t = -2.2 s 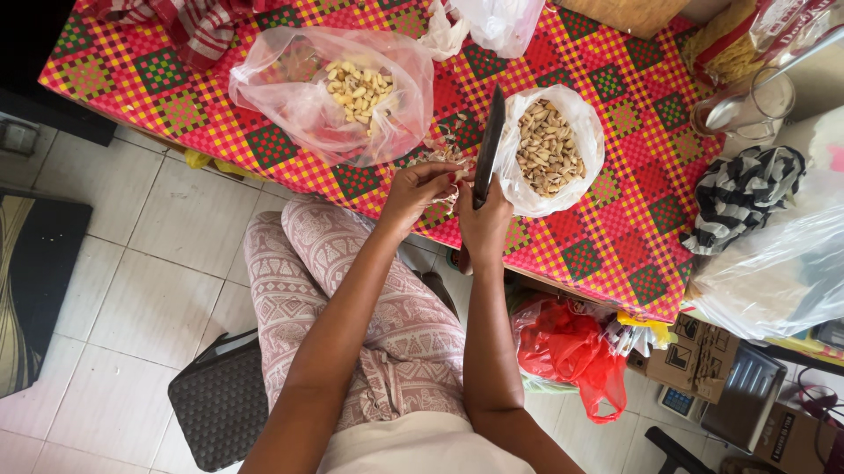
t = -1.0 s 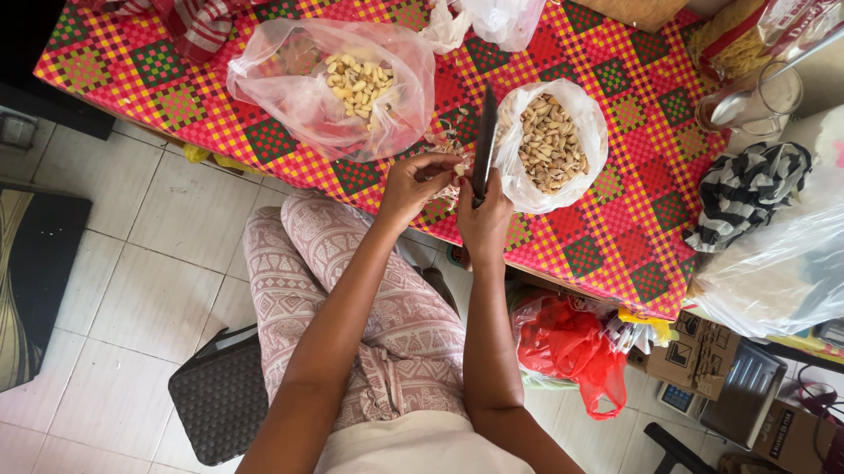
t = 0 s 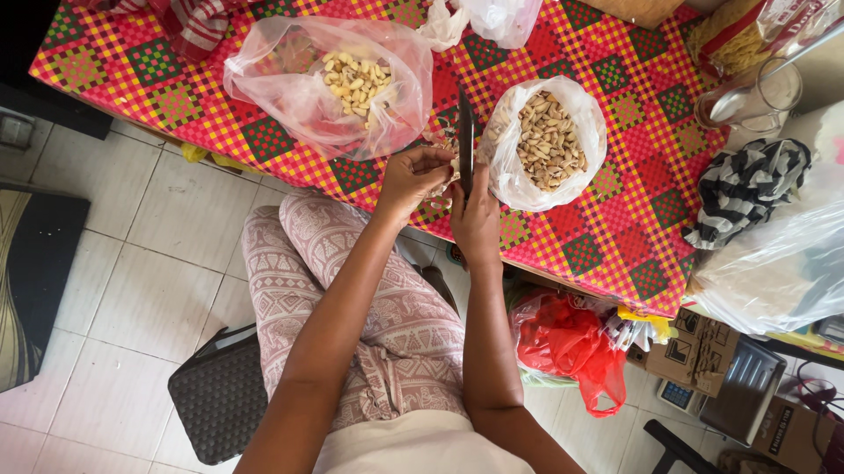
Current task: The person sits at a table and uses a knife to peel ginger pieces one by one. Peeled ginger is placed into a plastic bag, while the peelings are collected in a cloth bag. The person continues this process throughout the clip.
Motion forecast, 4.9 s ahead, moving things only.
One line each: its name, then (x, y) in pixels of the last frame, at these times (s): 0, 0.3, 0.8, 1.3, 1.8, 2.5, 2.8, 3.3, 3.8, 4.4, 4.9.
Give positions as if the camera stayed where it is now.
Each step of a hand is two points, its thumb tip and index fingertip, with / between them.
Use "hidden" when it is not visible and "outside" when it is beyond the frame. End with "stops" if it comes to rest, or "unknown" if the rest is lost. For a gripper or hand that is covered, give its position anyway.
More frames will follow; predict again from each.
large dark-bladed knife: (467, 171) (467, 170) (479, 169) (513, 170) (602, 203) (601, 167) (612, 161) (573, 166) (589, 179) (572, 190) (579, 187)
small pale ginger piece: hidden hidden hidden hidden hidden hidden (561, 97) (460, 147) hidden hidden hidden
left hand: (448, 169)/(451, 158) (445, 168)/(450, 155) (438, 168)/(440, 150) (378, 95)/(374, 82) (401, 95)/(404, 76) (544, 92)/(547, 90) (558, 101)/(566, 84) (457, 159)/(459, 144) (369, 83)/(364, 57) (524, 138)/(537, 143) (538, 155)/(532, 151)
right hand: (458, 184)/(469, 168) (457, 182)/(466, 168) (470, 179)/(481, 166) (491, 176)/(516, 170) (577, 201)/(590, 196) (577, 170)/(586, 162) (589, 163)/(597, 155) (553, 166)/(558, 160) (565, 178)/(572, 172) (550, 189)/(563, 174) (557, 187)/(573, 167)

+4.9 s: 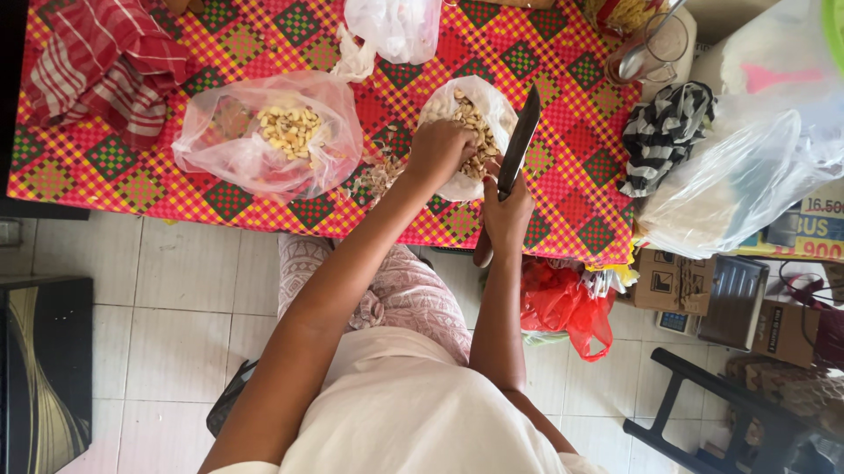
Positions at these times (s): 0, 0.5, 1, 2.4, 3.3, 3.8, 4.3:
large dark-bladed knife: (508, 175) (519, 187) (533, 180) (508, 180) (487, 191) (501, 199) (504, 190)
small pale ginger piece: hidden hidden (465, 117) (471, 157) hidden hidden hidden
left hand: (472, 152)/(465, 150) (457, 143)/(467, 144) (451, 123)/(467, 114) (463, 161)/(469, 150) (345, 135)/(338, 117) (452, 99)/(453, 102) (458, 112)/(462, 113)
right hand: (489, 180)/(499, 159) (503, 192)/(511, 170) (515, 185)/(522, 164) (488, 185)/(493, 164) (468, 197)/(471, 177) (484, 201)/(490, 181) (487, 194)/(492, 174)

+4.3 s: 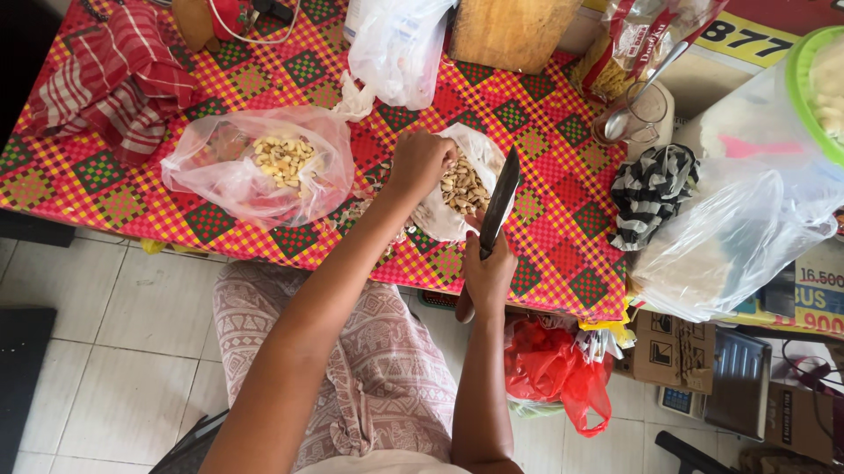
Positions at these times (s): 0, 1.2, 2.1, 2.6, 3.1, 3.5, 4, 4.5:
large dark-bladed knife: (491, 232) (392, 222) (399, 226) (397, 199) (407, 213) (410, 194) (380, 188) (373, 190)
small pale ginger piece: hidden (377, 222) (384, 222) (379, 196) (384, 208) (385, 196) (373, 179) (365, 181)
left hand: (447, 155)/(451, 155) (377, 224)/(377, 217) (378, 224)/(384, 215) (367, 193)/(376, 188) (378, 215)/(384, 206) (380, 205)/(381, 193) (368, 185)/(371, 178) (360, 187)/(366, 180)
right hand: (473, 235)/(479, 215) (383, 228)/(395, 212) (387, 233)/(398, 211) (384, 205)/(383, 191) (388, 219)/(394, 218) (395, 201)/(399, 199) (375, 193)/(376, 176) (363, 197)/(368, 179)

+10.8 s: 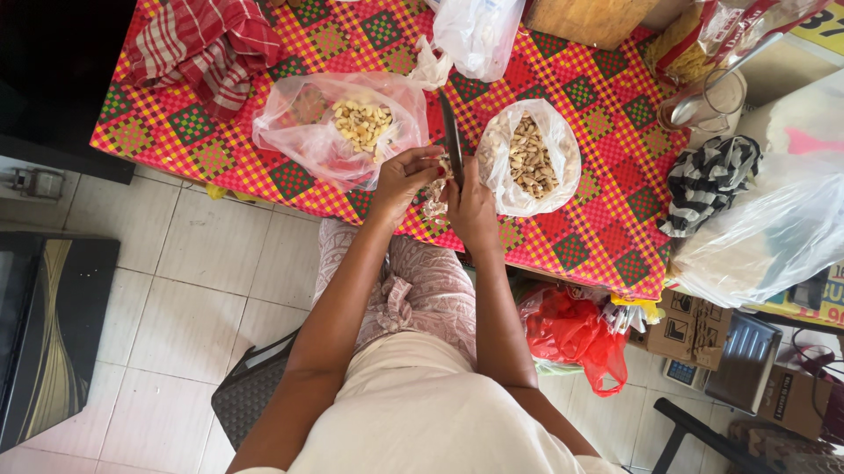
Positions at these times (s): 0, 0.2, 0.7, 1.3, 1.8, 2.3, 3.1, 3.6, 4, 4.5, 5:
large dark-bladed knife: (458, 171) (465, 170) (450, 174) (468, 170) (487, 172) (540, 179) (561, 190) (563, 189) (547, 181) (488, 174) (470, 175)
small pale ginger piece: hidden hidden hidden hidden hidden hidden hidden (538, 164) (523, 155) (472, 165) (461, 173)
left hand: (438, 171)/(439, 152) (436, 172)/(436, 150) (437, 165)/(421, 146) (446, 175)/(443, 169) (403, 156)/(407, 147) (447, 147)/(455, 130) (508, 159)/(515, 160) (532, 169)/(534, 162) (520, 156)/(527, 146) (469, 168)/(471, 161) (460, 173)/(458, 168)
right hand: (452, 180)/(458, 162) (456, 179)/(462, 161) (447, 180)/(453, 156) (456, 172)/(460, 169) (473, 178)/(478, 174) (524, 181)/(531, 173) (547, 192)/(557, 180) (548, 190)/(558, 176) (535, 179)/(537, 178) (479, 179)/(485, 162) (463, 178)/(470, 170)

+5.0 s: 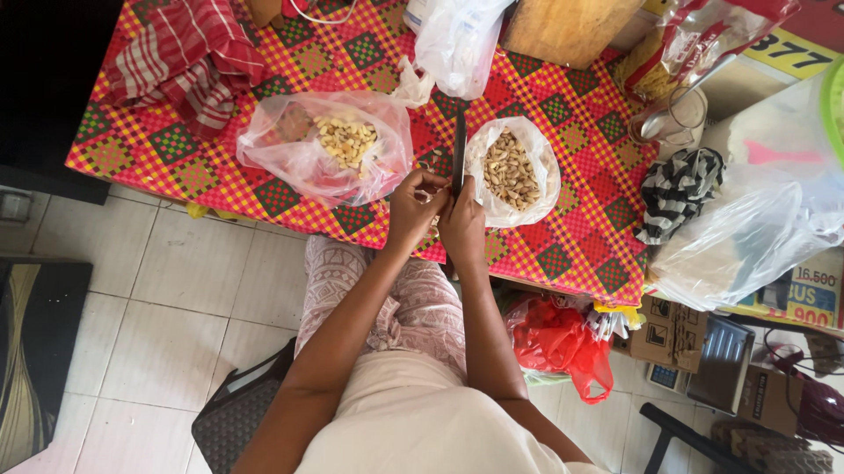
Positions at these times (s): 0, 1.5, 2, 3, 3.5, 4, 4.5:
small pale ginger piece: (447, 188) (444, 189) (449, 192) (430, 179) (428, 180) (432, 183) (441, 185)
left hand: (447, 188)/(445, 183) (447, 192)/(440, 187) (447, 193)/(449, 186) (426, 184)/(431, 169) (420, 181)/(421, 175) (428, 180)/(429, 174) (437, 184)/(438, 180)

